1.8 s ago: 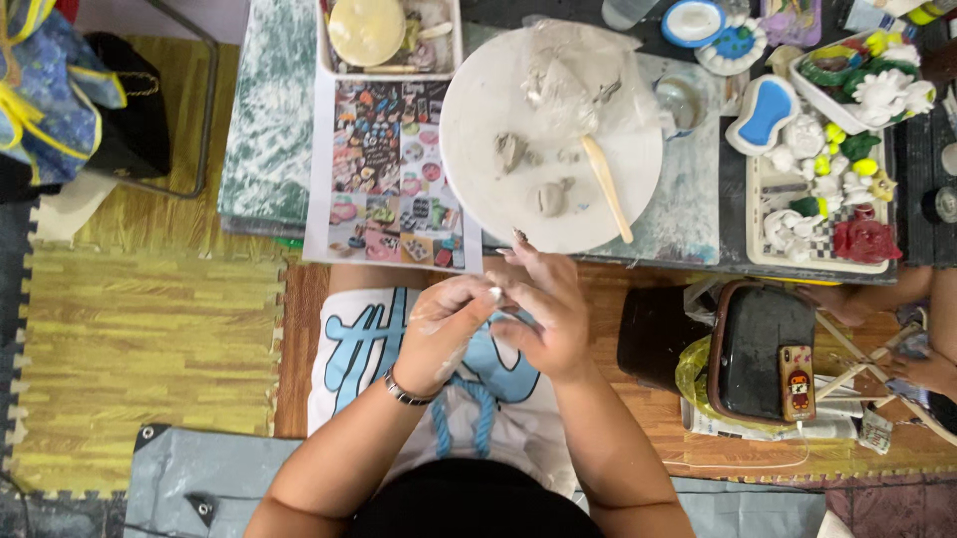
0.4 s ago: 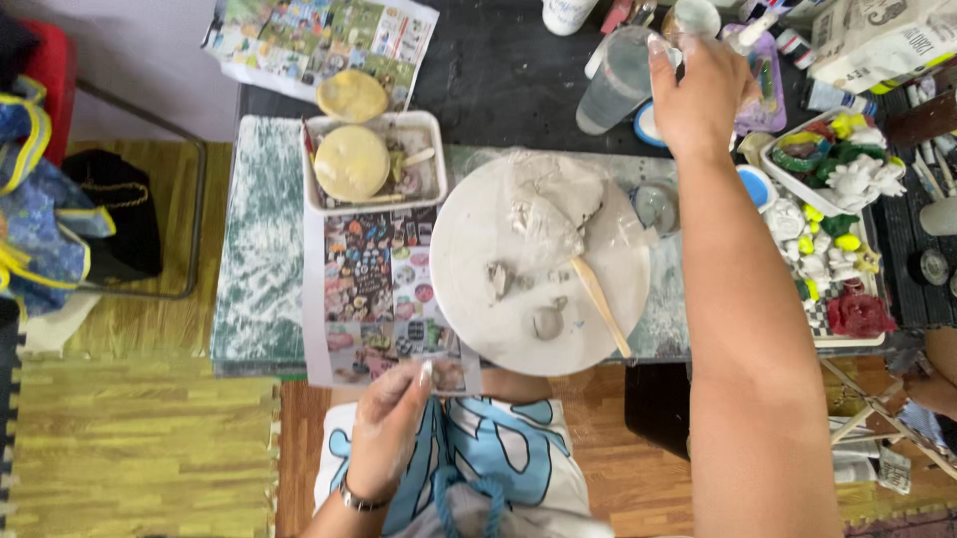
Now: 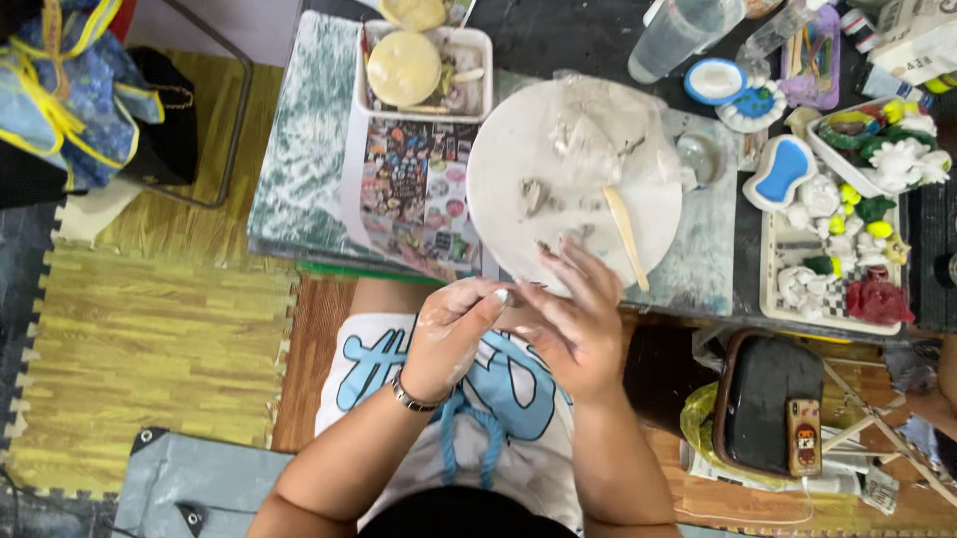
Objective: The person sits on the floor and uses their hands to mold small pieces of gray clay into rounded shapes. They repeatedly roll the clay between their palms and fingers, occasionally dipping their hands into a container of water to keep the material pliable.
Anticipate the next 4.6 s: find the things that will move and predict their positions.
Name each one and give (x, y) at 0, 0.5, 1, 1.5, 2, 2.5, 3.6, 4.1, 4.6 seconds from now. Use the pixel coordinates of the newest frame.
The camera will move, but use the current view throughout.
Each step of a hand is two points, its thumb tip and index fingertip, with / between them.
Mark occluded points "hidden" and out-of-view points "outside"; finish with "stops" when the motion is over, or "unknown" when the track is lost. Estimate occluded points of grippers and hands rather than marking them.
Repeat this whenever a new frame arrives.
small piece of gray clay: (510, 299) (516, 346) (523, 350) (518, 352) hidden hidden (518, 337) (527, 337) (530, 343)
left hand: (499, 300)/(511, 297) (509, 340)/(518, 338) (516, 352)/(523, 353) (509, 356)/(514, 364) (515, 361)/(510, 366) (516, 371)/(514, 372) (516, 348)/(518, 355) (520, 344)/(521, 341) (519, 342)/(529, 343)
right hand: (519, 328)/(528, 285) (497, 362)/(504, 323) (510, 366)/(521, 340) (507, 372)/(518, 341) (508, 373)/(513, 341) (510, 391)/(518, 349) (510, 355)/(525, 333) (521, 354)/(528, 333) (514, 351)/(537, 330)

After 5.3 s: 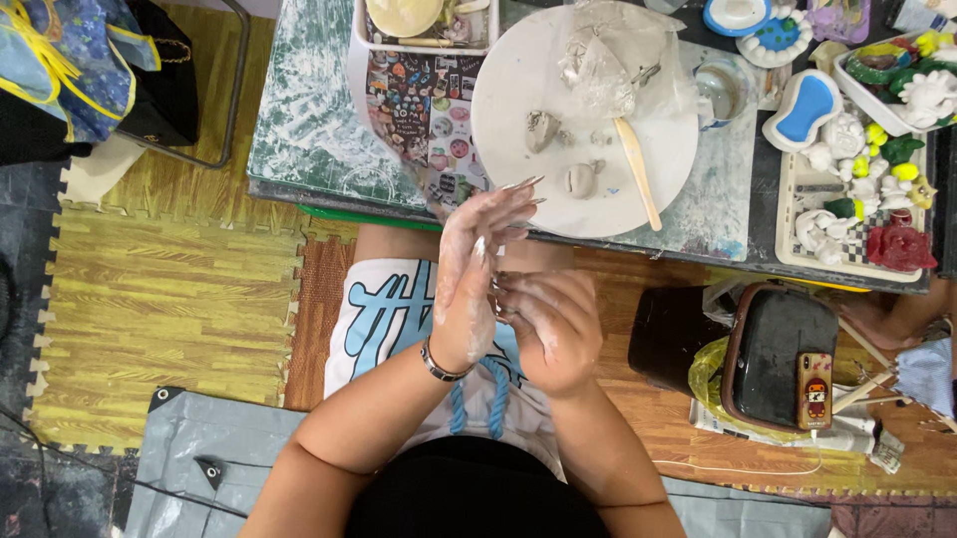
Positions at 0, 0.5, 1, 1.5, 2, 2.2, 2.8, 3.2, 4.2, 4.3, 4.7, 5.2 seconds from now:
small piece of gray clay: (498, 294) hidden hidden hidden hidden hidden hidden hidden hidden hidden hidden (604, 166)
left hand: (486, 243)/(496, 190) (472, 272)/(506, 201) (559, 362)/(590, 268) (556, 343)/(538, 247) (523, 334)/(520, 235) (563, 359)/(578, 280) (543, 337)/(563, 260) (568, 328)/(557, 251) (577, 371)/(581, 276) (580, 365)/(584, 275) (584, 336)/(596, 278) (591, 187)/(601, 182)
right hand: (496, 307)/(509, 297) (497, 373)/(490, 296) (610, 314)/(628, 211) (602, 319)/(587, 208) (556, 357)/(576, 242) (646, 320)/(672, 222) (606, 352)/(648, 240) (594, 338)/(644, 240) (653, 306)/(674, 219) (650, 296)/(673, 216) (674, 262)/(694, 206) (712, 120)/(637, 90)

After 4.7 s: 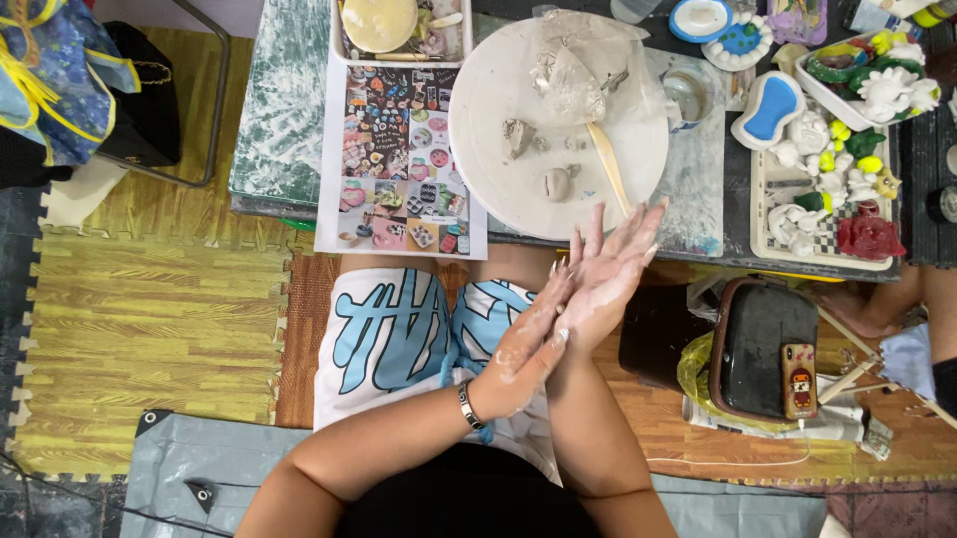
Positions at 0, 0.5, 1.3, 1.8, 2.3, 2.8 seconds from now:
left hand: (563, 337)/(571, 280) (564, 193)/(574, 187) (570, 74)/(563, 106) (569, 134)/(569, 96) (513, 156)/(511, 130) (418, 178)/(416, 160)
right hand: (644, 261)/(663, 206) (671, 124)/(601, 98) (619, 83)/(626, 57) (650, 89)/(686, 43) outside outside

